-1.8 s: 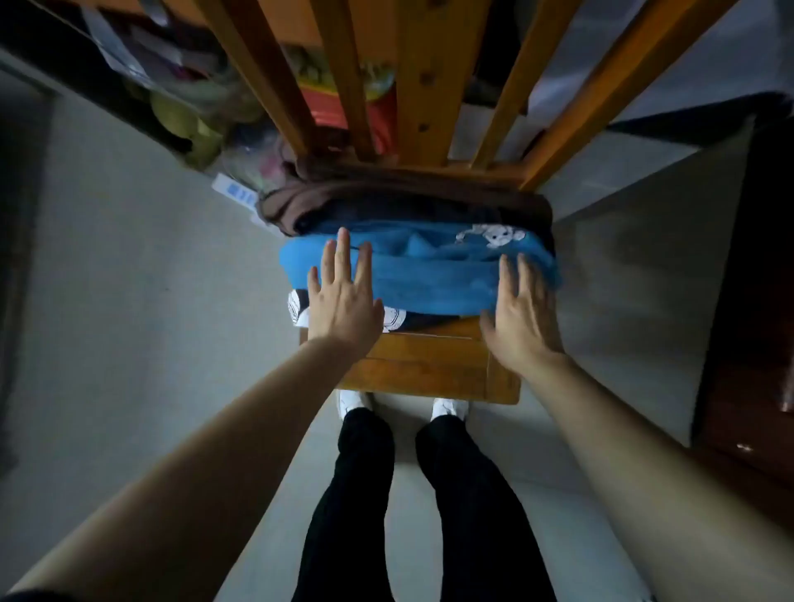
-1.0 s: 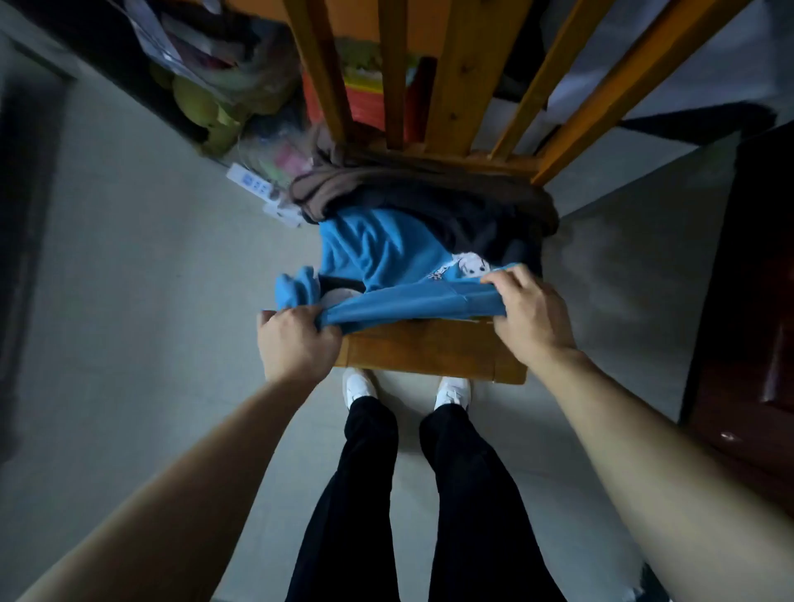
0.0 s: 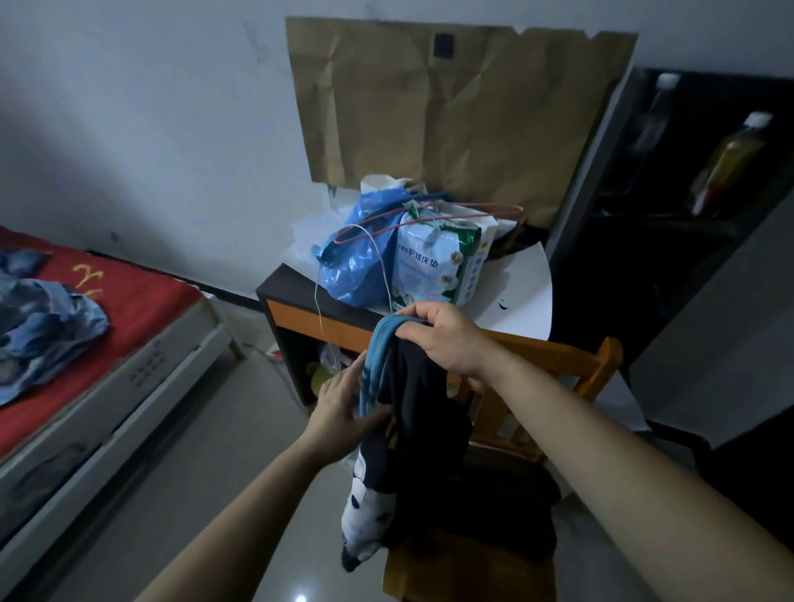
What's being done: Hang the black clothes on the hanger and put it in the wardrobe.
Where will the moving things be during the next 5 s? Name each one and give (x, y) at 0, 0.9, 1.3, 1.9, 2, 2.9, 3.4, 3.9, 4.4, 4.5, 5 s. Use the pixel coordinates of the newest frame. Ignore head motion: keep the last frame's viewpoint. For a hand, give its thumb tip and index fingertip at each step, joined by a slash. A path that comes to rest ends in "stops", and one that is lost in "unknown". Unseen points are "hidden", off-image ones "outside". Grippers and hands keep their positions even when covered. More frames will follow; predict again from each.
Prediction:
black and blue sweatshirt: (403, 434) (324, 416) (230, 528) hidden hidden hidden hidden hidden hidden hidden hidden
left hand: (393, 408)/(375, 357) (289, 434)/(288, 428) outside unknown
right hand: (396, 326)/(388, 327) (311, 301)/(291, 291) (202, 445)/(213, 387) unknown

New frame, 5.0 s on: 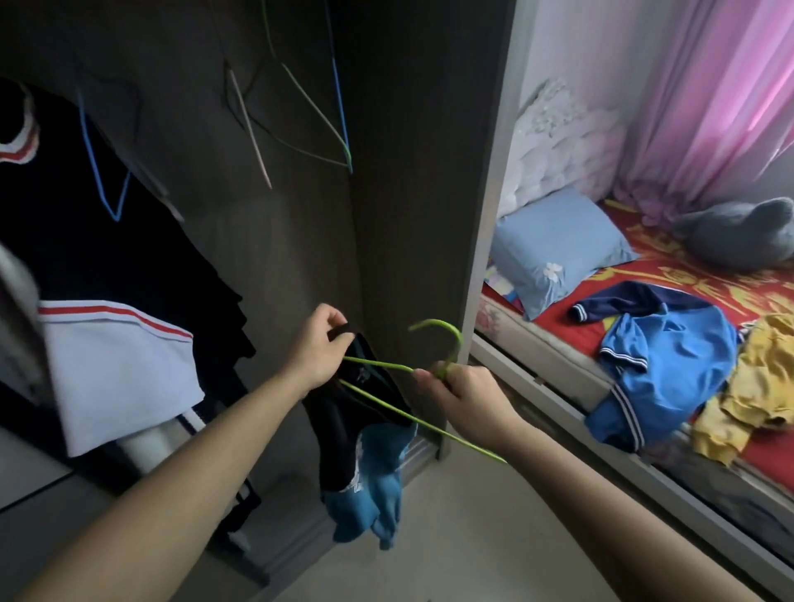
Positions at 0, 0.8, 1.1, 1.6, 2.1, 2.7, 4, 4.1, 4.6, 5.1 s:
black and blue sweatshirt: (360, 447) (366, 392) (351, 386) (349, 400) (356, 392) (382, 388) (402, 387) (398, 385) (337, 354) (251, 274)
lime yellow-green hanger: (409, 385) (448, 298) (445, 268) (432, 263) (389, 269) (362, 261) (374, 229) (351, 231) (245, 160) (173, 45)
left hand: (351, 329)/(344, 325) (406, 251)/(393, 256) (383, 231)/(365, 243) (366, 233)/(352, 255) (322, 232)/(302, 261) (295, 247)/(283, 281) (311, 258)/(313, 251) (284, 264)/(292, 254) (187, 191)/(198, 172) (93, 44)/outside
right hand: (418, 368)/(429, 399) (455, 269)/(443, 290) (449, 315)/(467, 282) (426, 376)/(416, 342) (477, 360)/(482, 362) (509, 316)/(521, 324) (420, 224)/(425, 233) (392, 231)/(403, 246) (268, 181)/(261, 182) (178, 59)/(173, 66)

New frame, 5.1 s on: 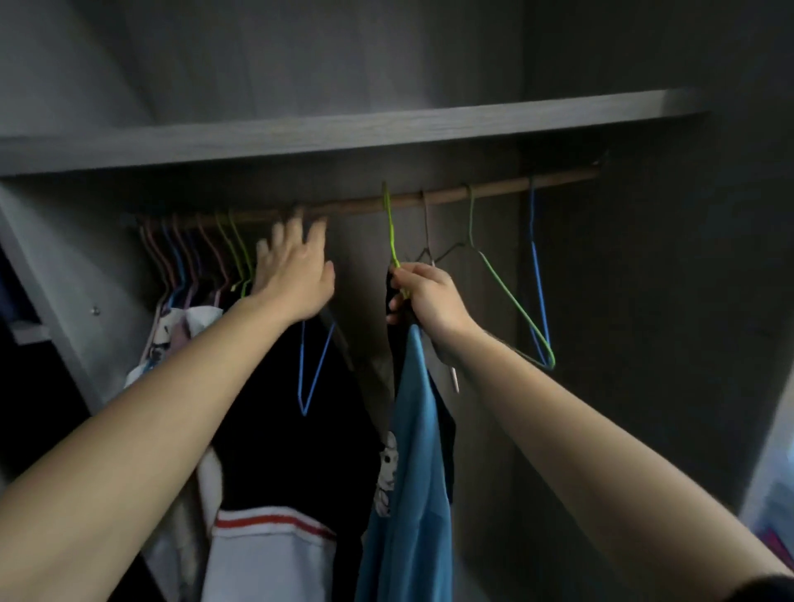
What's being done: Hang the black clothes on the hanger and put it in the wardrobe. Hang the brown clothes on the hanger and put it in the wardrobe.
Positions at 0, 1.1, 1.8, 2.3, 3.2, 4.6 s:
lime yellow-green hanger: (396, 263) (385, 276) hidden hidden hidden hidden
left hand: (330, 260)/(319, 216) (374, 320)/(363, 282) outside unknown
right hand: (396, 274)/(391, 282) (482, 340)/(492, 303) unknown

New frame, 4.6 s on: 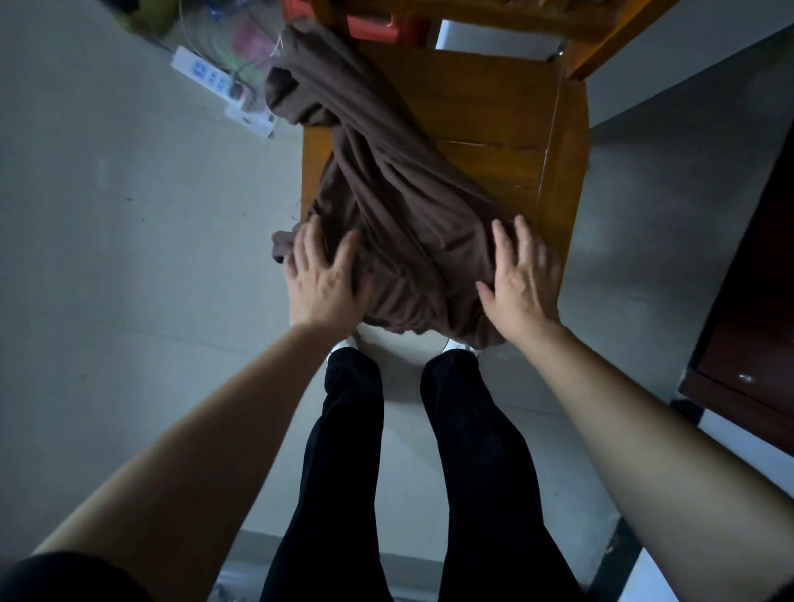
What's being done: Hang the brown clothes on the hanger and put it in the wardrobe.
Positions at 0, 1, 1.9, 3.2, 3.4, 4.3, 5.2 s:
brown long-sleeved shirt: (397, 217) (241, 328) hidden hidden hidden outside outside
left hand: (372, 279)/(351, 235) (343, 284)/(279, 214) unknown
right hand: (480, 285)/(505, 224) (480, 79)/(442, 96) unknown

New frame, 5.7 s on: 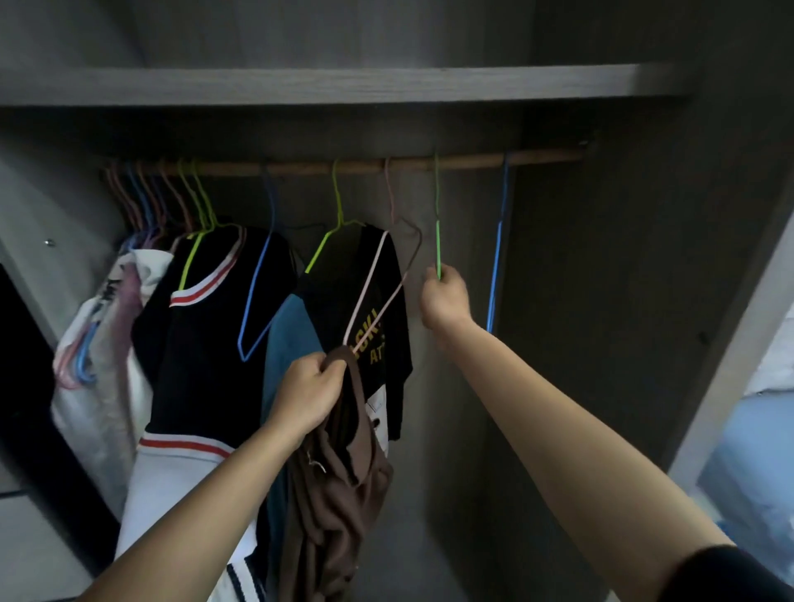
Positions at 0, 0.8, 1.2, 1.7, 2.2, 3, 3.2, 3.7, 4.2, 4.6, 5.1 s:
brown long-sleeved shirt: (335, 484) (387, 494) (356, 497) (369, 536) (419, 532) (426, 551) (443, 555) (433, 522) (418, 540) (423, 539) (429, 532)
light green hanger: (438, 251) (451, 230) (472, 245) (509, 395) (547, 491) (508, 491) (504, 480) (506, 427) (481, 426) (464, 383) (461, 377)
left hand: (341, 356)/(333, 385) (369, 365)/(363, 368) (364, 373)/(358, 373) (377, 402)/(368, 409) (397, 404)/(390, 398) (445, 421)/(461, 411) (455, 412)/(472, 395) (419, 372)/(410, 398) (474, 391)/(468, 407) (464, 346)/(457, 371) (455, 343)/(444, 368)
right hand: (431, 268)/(428, 268) (467, 254)/(456, 258) (486, 284)/(477, 294) (516, 428)/(525, 449) (560, 471)/(553, 474) (506, 470)/(502, 479) (508, 446)/(504, 465) (569, 411)/(549, 438) (538, 412)/(525, 438) (515, 448)/(526, 411) (433, 514)/(452, 491)

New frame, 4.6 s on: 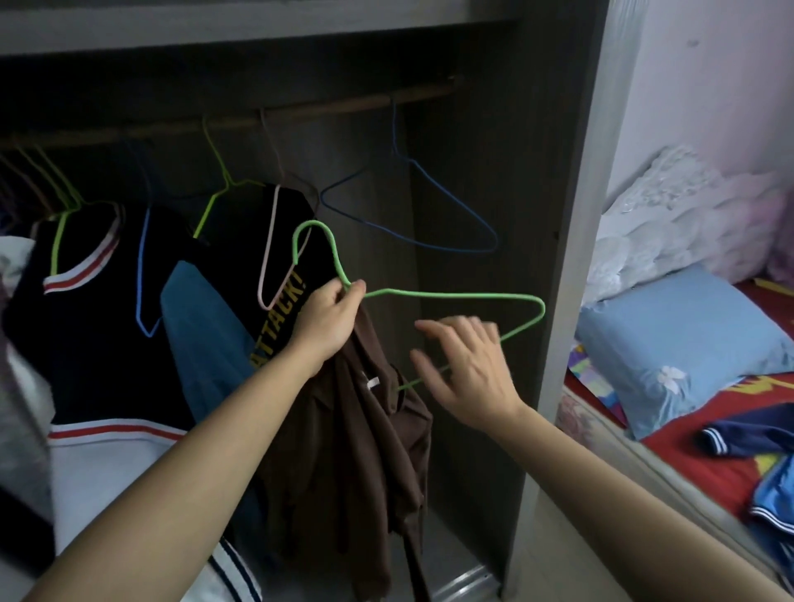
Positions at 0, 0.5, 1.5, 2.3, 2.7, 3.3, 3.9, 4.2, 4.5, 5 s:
brown long-sleeved shirt: (354, 447) (356, 439) (367, 433) (366, 427) (381, 437) (391, 424) (418, 408) (426, 430) (415, 437) (415, 428)
light green hanger: (378, 317) (373, 311) (332, 328) (339, 330) (379, 327) (414, 321) (411, 284) (420, 308) (425, 312) (400, 297)
left hand: (363, 277)/(362, 301) (354, 275)/(351, 302) (317, 309)/(316, 318) (347, 328)/(340, 321) (369, 354)/(369, 321) (336, 323)/(341, 299) (338, 373)/(315, 317) (287, 356)/(307, 351) (275, 366)/(288, 378) (343, 344)/(347, 316)
right hand: (417, 352)/(422, 321) (357, 423)/(372, 402) (471, 373)/(472, 374) (459, 351)/(453, 339) (409, 351)/(414, 338) (433, 322)/(438, 324) (432, 293)/(429, 288) (437, 311)/(426, 302) (437, 317)/(434, 320) (410, 297)/(404, 296)

